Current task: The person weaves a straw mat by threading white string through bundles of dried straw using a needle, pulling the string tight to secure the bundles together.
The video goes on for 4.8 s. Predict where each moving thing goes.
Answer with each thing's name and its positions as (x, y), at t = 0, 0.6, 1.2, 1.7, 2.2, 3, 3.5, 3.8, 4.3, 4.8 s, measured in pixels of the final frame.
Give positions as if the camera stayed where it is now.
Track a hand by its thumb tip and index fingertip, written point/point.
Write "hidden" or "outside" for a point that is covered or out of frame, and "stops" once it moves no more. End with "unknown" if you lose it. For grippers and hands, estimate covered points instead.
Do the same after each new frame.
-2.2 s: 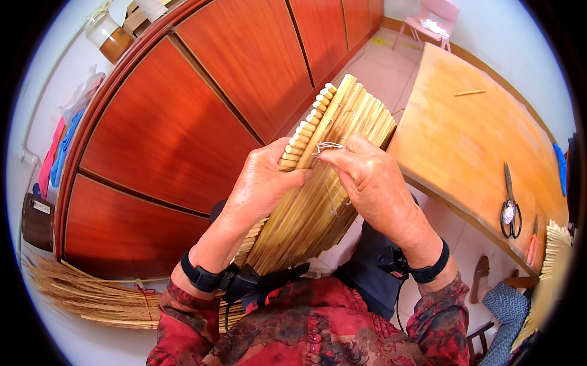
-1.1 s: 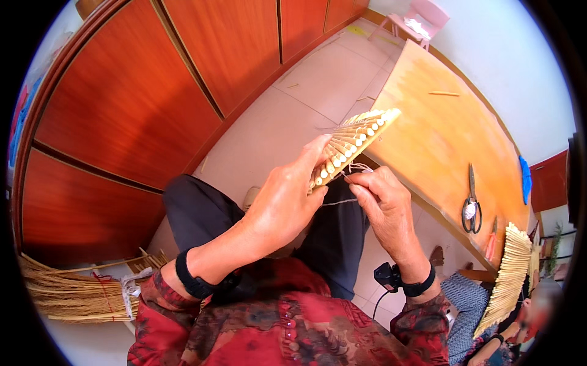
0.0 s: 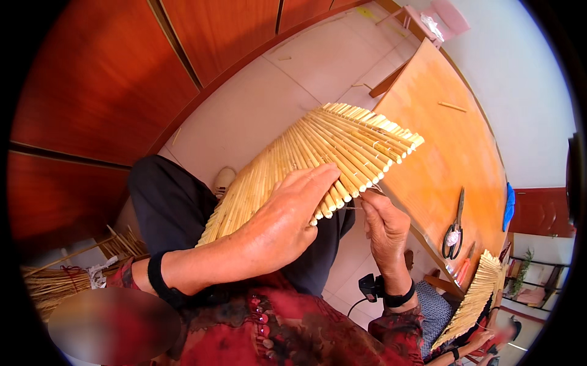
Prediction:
woven straw mat: (305, 157) (307, 153) (304, 153) (302, 152) (298, 155) (305, 149) (307, 145) (311, 141) (278, 139) (184, 207)
white string: (371, 190) (370, 179) (354, 190) hidden hidden hidden hidden hidden (318, 139) (318, 139)
left hand: (306, 221)/(337, 166) (313, 207)/(335, 159) (312, 210)/(334, 162) (312, 213)/(335, 162) (317, 215)/(342, 161) (320, 206)/(346, 154) (322, 199)/(346, 150) (329, 187)/(350, 159) (285, 125)/(316, 97) (176, 217)/(219, 209)
right hand: (363, 206)/(360, 195) (362, 190)/(361, 182) (359, 187)/(359, 184) (356, 189)/(356, 181) (366, 190)/(363, 187) (366, 180)/(360, 181) (368, 166)/(360, 162) (372, 159)/(360, 157) (433, 132)/(430, 114) (344, 215)/(327, 209)

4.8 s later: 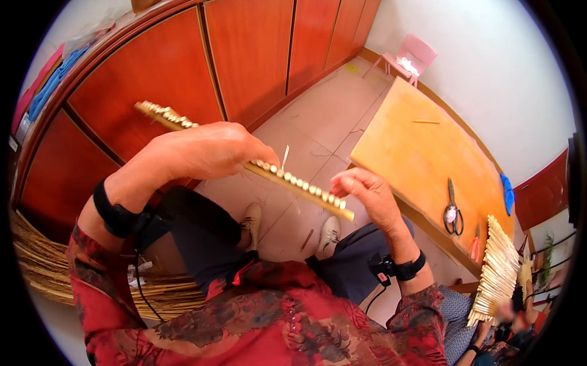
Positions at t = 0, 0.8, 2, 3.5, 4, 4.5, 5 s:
woven straw mat: (249, 165) (259, 193) (256, 183) (259, 179) (273, 165) (284, 175) (281, 172)
metal needle: (285, 156) hidden (273, 210) (299, 185) (293, 195) (287, 206) (290, 194)
white string: (293, 199) (293, 199) (271, 215) (288, 185) (268, 186) (264, 199) (277, 190)
left hand: (244, 170)/(271, 168) (256, 210)/(268, 207) (261, 218)/(268, 214) (278, 186)/(282, 185) (273, 193)/(277, 191) (272, 212)/(279, 200) (273, 204)/(273, 209)
right hand: (346, 177)/(335, 180) (280, 216)/(280, 222) (277, 211)/(278, 215) (305, 185)/(300, 178) (285, 192)/(282, 185) (297, 204)/(298, 204) (315, 206)/(316, 203)

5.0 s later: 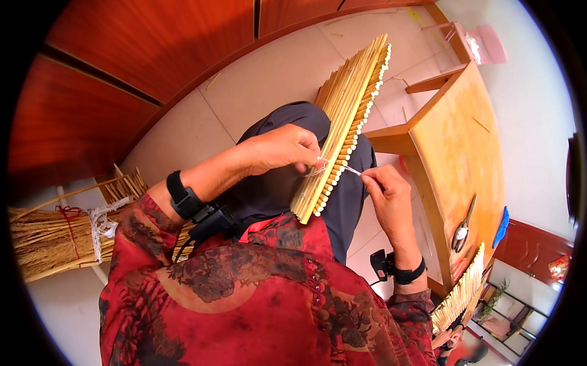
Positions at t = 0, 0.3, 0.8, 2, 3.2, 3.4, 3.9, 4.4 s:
woven straw mat: (342, 124) (342, 124) (342, 124) (358, 121) (375, 139) (375, 139) (375, 139) (359, 137)
metal needle: (356, 172) hidden hidden (469, 203) (428, 237) (413, 214) (375, 189) (371, 156)
white string: (347, 168) (366, 168) (407, 184) (408, 178) (377, 194) (406, 230) (383, 188) (352, 173)
left hand: (319, 162)/(316, 166) (305, 158)/(302, 163) (321, 151)/(318, 156) (341, 178)/(338, 164) (435, 225)/(431, 228) (413, 209)/(408, 213) (371, 190)/(372, 192) (331, 122)/(361, 131)
right hand: (365, 180)/(367, 176) (418, 180)/(419, 179) (485, 214)/(480, 217) (480, 209)/(475, 201) (425, 253)/(420, 245) (415, 236)/(412, 225) (367, 203)/(364, 198) (370, 175)/(367, 173)

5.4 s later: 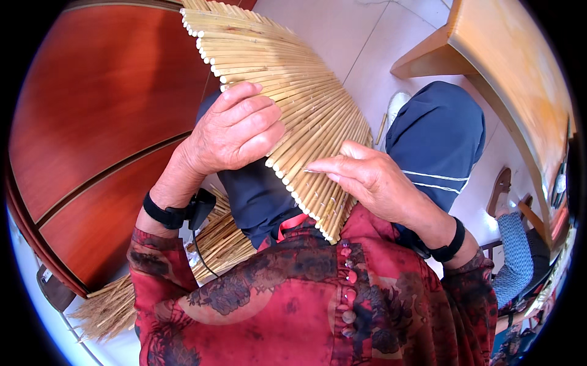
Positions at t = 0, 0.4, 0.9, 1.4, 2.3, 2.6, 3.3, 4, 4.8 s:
woven straw mat: (293, 114) (290, 112) (292, 112) (285, 114) (280, 103) (297, 93) (298, 90) (285, 94) (284, 97)
metal needle: (307, 170) (307, 171) (307, 170) (325, 165) (358, 142) hidden hidden hidden hidden
white string: (431, 180) (435, 181) (438, 183) (450, 188) (386, 171) (408, 183) (413, 181) (400, 180) (395, 177)
left hand: (268, 134)/(274, 128) (268, 134)/(273, 128) (270, 134)/(275, 125) (290, 129)/(291, 120) (320, 114)/(343, 95) (347, 119)/(374, 98) (349, 113)/(359, 96) (333, 117)/(334, 108) (337, 118)/(333, 109)
right hand: (334, 179)/(315, 170) (334, 178)/(316, 170) (335, 177)/(316, 168) (355, 168)/(331, 159) (378, 151)/(364, 140) (403, 150)/(387, 139) (409, 141)/(398, 131) (392, 146)/(380, 135) (387, 145)/(375, 136)

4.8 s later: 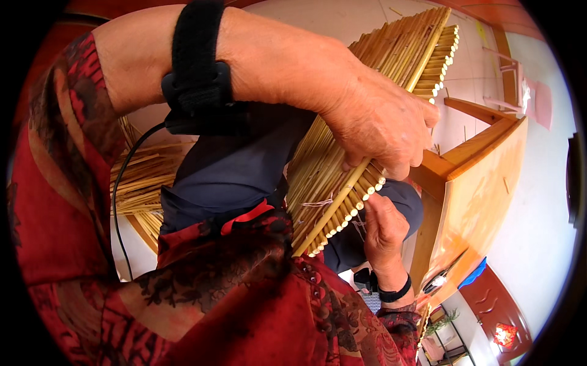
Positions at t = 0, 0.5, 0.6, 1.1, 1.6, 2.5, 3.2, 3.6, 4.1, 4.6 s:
woven straw mat: (365, 128) (355, 119) (361, 119) (324, 154) (334, 142) (326, 131) (330, 129) (333, 129) (333, 129) (347, 131)
metal needle: hidden (376, 201) (371, 200) (338, 194) (357, 202) (314, 181) (311, 184) (304, 182) (307, 183) hidden
white string: (360, 225) (352, 208) (360, 209) (379, 254) (338, 201) (378, 231) (375, 231) (372, 229) (379, 235) (347, 197)
left hand: (366, 166)/(376, 162) (331, 152)/(345, 140) (326, 157)/(343, 147) (294, 167)/(317, 166) (298, 167)/(325, 176) (281, 144)/(298, 155) (282, 166)/(295, 173) (285, 168)/(299, 176) (293, 168)/(302, 178) (333, 167)/(347, 170)
right hand: (363, 199)/(367, 191) (376, 219)/(374, 214) (386, 225)/(380, 219) (346, 207)/(337, 198) (368, 203)/(358, 192) (322, 200)/(323, 191) (319, 202)/(320, 192) (317, 199)/(308, 185) (323, 199)/(314, 185) (354, 190)/(344, 178)

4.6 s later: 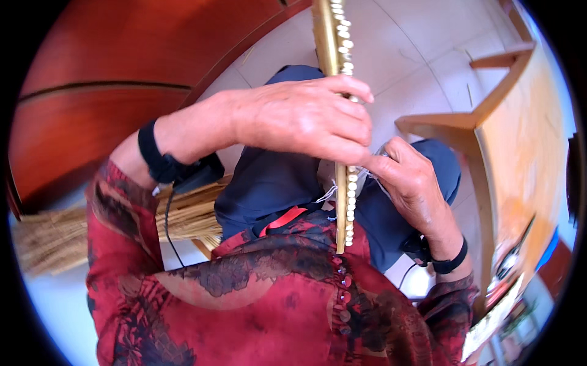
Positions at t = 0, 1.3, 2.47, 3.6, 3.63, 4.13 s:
white string: (374, 181) (406, 202) (401, 201) (399, 201) (398, 202) (407, 204)
left hand: (342, 152)/(357, 151) (366, 154)/(385, 163) (364, 159)/(377, 163) (364, 159)/(379, 164) (363, 160)/(378, 164) (368, 156)/(392, 168)
right hand: (381, 173)/(364, 162) (400, 169)/(389, 159) (393, 171)/(384, 163) (391, 172)/(382, 165) (391, 172)/(382, 165) (397, 177)/(388, 165)

